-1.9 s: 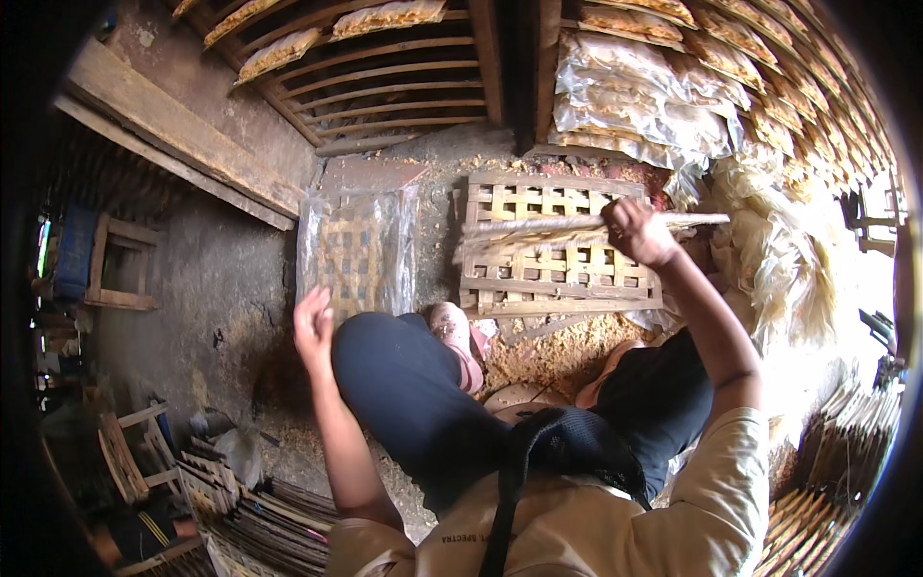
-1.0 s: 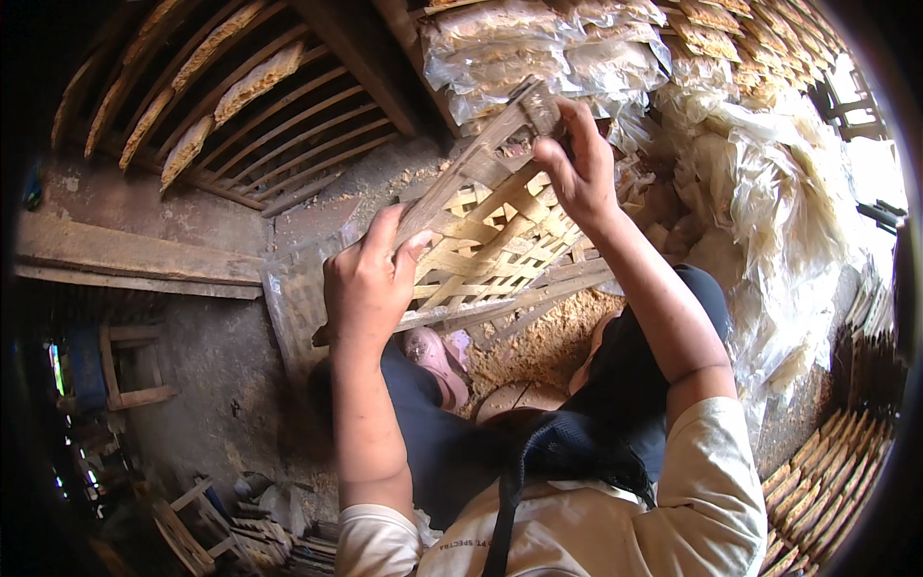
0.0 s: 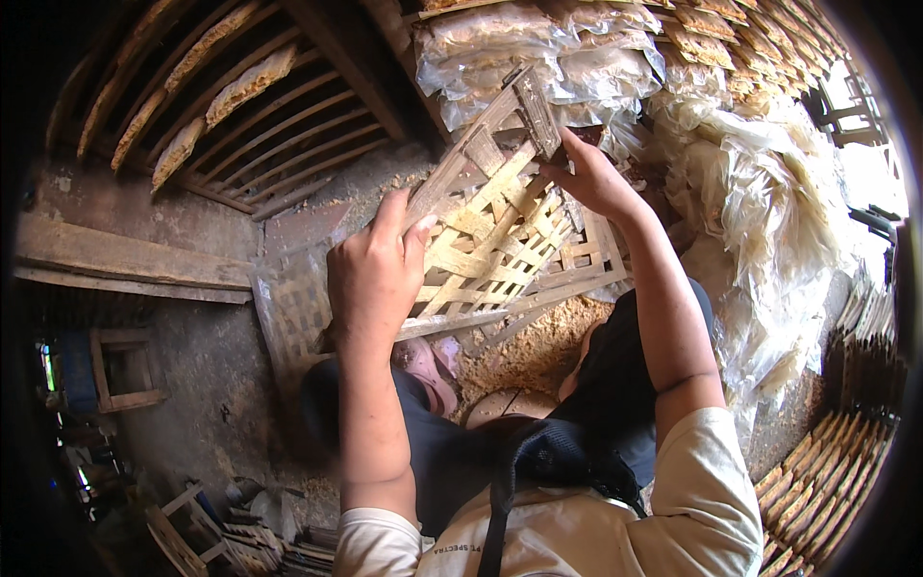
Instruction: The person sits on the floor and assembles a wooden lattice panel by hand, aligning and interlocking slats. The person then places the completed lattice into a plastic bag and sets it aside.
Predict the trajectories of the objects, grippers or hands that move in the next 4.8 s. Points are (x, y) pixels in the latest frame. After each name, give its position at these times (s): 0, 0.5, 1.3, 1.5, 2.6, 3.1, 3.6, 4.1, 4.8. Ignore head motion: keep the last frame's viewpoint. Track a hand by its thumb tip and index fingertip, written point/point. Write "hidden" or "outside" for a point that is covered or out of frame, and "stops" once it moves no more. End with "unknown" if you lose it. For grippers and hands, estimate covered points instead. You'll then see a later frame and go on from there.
woven bamboo lattice panel: (483, 224) (488, 231) (490, 221) (479, 226) (506, 236) (500, 251) (485, 238) (457, 258) (516, 245)
right hand: (539, 169)/(537, 126) (537, 151)/(551, 135) (554, 184)/(564, 136) (575, 217)/(570, 201) (592, 198)/(584, 178) (583, 190)/(574, 177) (577, 170)/(565, 160) (564, 179)/(587, 155) (484, 329)/(488, 302)

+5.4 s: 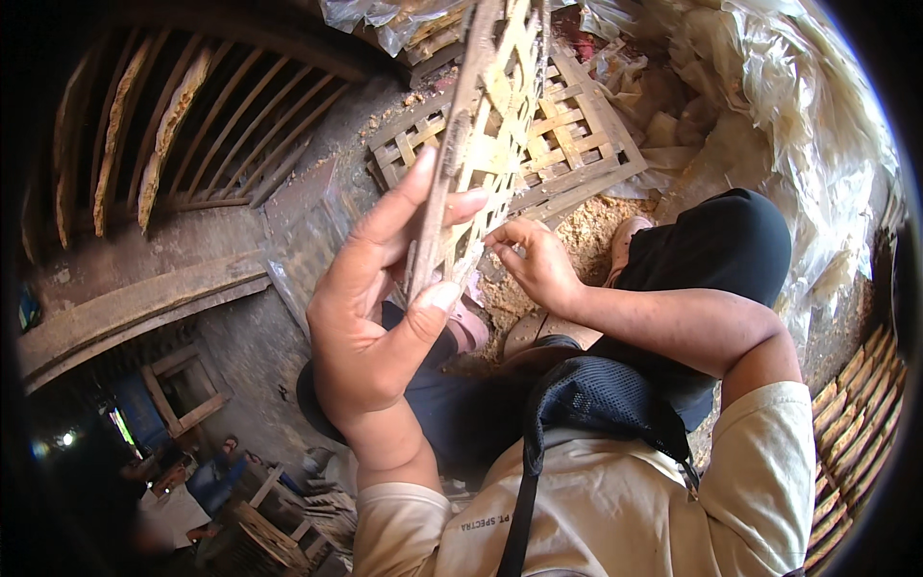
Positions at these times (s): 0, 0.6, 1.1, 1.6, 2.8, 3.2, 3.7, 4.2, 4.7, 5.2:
woven bamboo lattice panel: (498, 130) (458, 127) (461, 137) (424, 141) (408, 140) (414, 135) (435, 128) (441, 127) (409, 136) (388, 158)
left hand: (445, 284)/(417, 161) (378, 216)/(331, 112) (383, 262)/(348, 137) (338, 252)/(295, 149) (319, 235)/(285, 142) (327, 236)/(295, 138) (354, 238)/(316, 132) (358, 240)/(325, 133) (319, 246)/(285, 154) (263, 276)/(231, 216)
right hand: (498, 249)/(494, 243) (477, 228)/(470, 225) (457, 242)/(455, 244) (481, 203)/(492, 205) (466, 238)/(453, 226) (456, 225)/(461, 227) (431, 255)/(426, 247) (412, 267)/(414, 269) (430, 240)/(442, 226) (499, 235)/(512, 202)

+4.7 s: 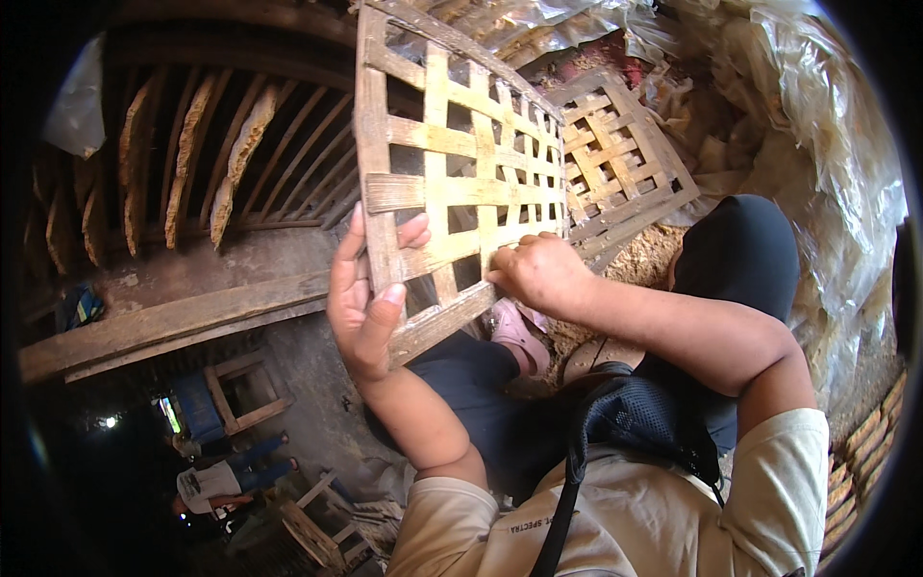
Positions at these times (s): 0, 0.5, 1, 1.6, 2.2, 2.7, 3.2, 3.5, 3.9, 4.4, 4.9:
woven bamboo lattice panel: (469, 188) (452, 204) (433, 222) (434, 218) (431, 219) (430, 219) (432, 213) stops
left hand: (392, 290)/(360, 208) (341, 308)/(310, 253) (334, 329)/(303, 280) (339, 322)/(311, 270) stops
right hand: (491, 278)/(502, 265) (559, 269)/(571, 236) (548, 258)/(543, 260) (538, 261)/(534, 259) (521, 264)/(523, 266) (519, 266)/(521, 269) (504, 276)/(510, 274) (502, 285)/(504, 282) (492, 280)/(505, 283) (478, 284)/(502, 285) (506, 269)/(510, 271)

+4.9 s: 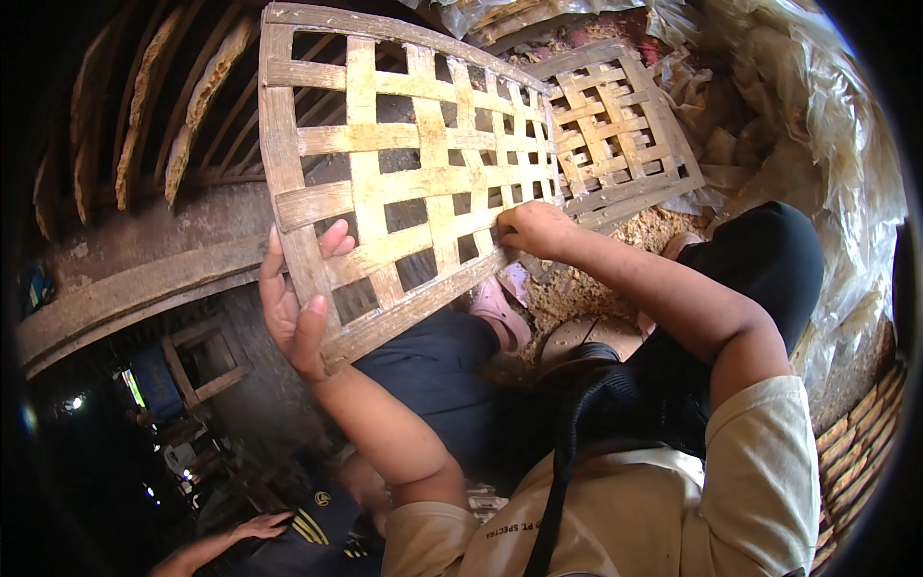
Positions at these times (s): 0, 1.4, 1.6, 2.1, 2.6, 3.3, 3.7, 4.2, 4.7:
woven bamboo lattice panel: (436, 166) (432, 167) (436, 165) (441, 150) (445, 151) (454, 136) (464, 129) stops
left hand: (319, 301)/(279, 223) (323, 323)/(279, 261) (326, 326)/(280, 264) (335, 338)/(295, 271) (331, 333)/(287, 271) (332, 333)/(293, 261) (333, 340)/(297, 261) stops
right hand: (506, 239)/(508, 241) (533, 114)/(539, 97) (538, 106)/(541, 91) (557, 100)/(560, 87) (576, 105)/(573, 93) (553, 82)/(552, 82) (544, 71)/(548, 80) (558, 73)/(554, 81) (557, 82)/(555, 88)

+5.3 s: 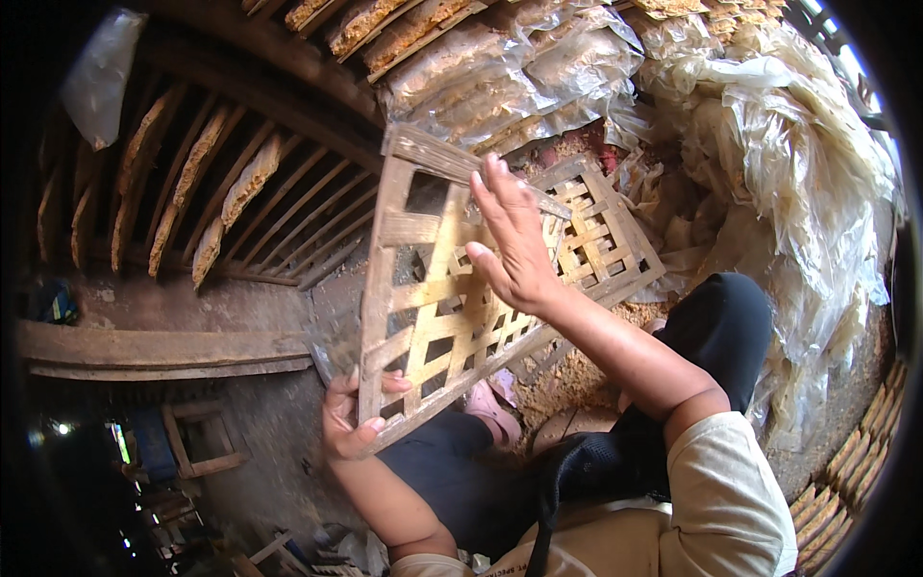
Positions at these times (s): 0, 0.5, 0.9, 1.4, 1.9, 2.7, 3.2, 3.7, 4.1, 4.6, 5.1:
woven bamboo lattice panel: (461, 286) (464, 279) (468, 277) (465, 276) (475, 282) (444, 343) (454, 378) (449, 366) (450, 367) (447, 360) (444, 368)
left hand: (379, 428)/(359, 368) (382, 435)/(362, 378) (377, 426)/(352, 364) (375, 430)/(355, 373) (375, 432)/(355, 378) (276, 444)/(268, 433) (335, 371)/(333, 387) (337, 354)/(334, 374) (351, 353)/(336, 371) (367, 355)/(350, 366) (359, 362)/(342, 374)
right hand: (471, 244)/(472, 176) (501, 201)/(509, 158) (567, 229)/(583, 233) (544, 211)/(550, 190) (553, 217)/(561, 196) (563, 251)/(572, 234) (574, 382)/(566, 364) (566, 366)/(556, 358) (554, 369)/(555, 369) (536, 376)/(535, 382) (552, 371)/(552, 366)

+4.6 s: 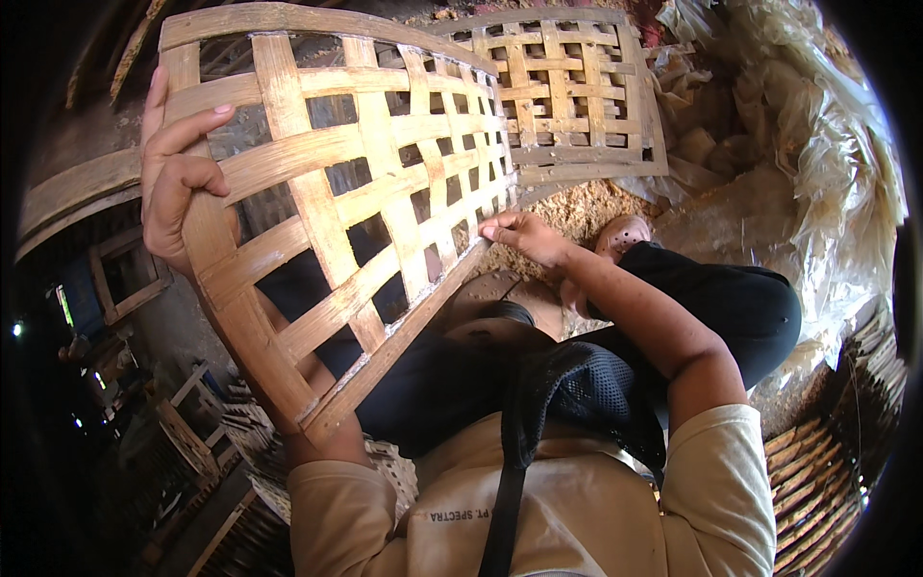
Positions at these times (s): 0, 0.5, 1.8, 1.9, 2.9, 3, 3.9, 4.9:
woven bamboo lattice panel: (378, 180) (372, 191) (373, 195) (372, 197) (368, 189) (368, 190) (322, 212) (368, 194)
left hand: (240, 156)/(219, 176) (234, 169)/(212, 189) (230, 172)/(216, 191) (229, 177)/(215, 196) (231, 169)/(210, 189) (232, 170)/(211, 191) (230, 176)/(226, 181) (244, 182)/(211, 186)
right hand: (486, 228)/(483, 235) (506, 227)/(507, 222) (509, 224)/(510, 228) (506, 228)/(508, 230) (501, 230)/(501, 235) (500, 231)/(499, 236) (496, 205)/(495, 208) (492, 236)/(489, 236)

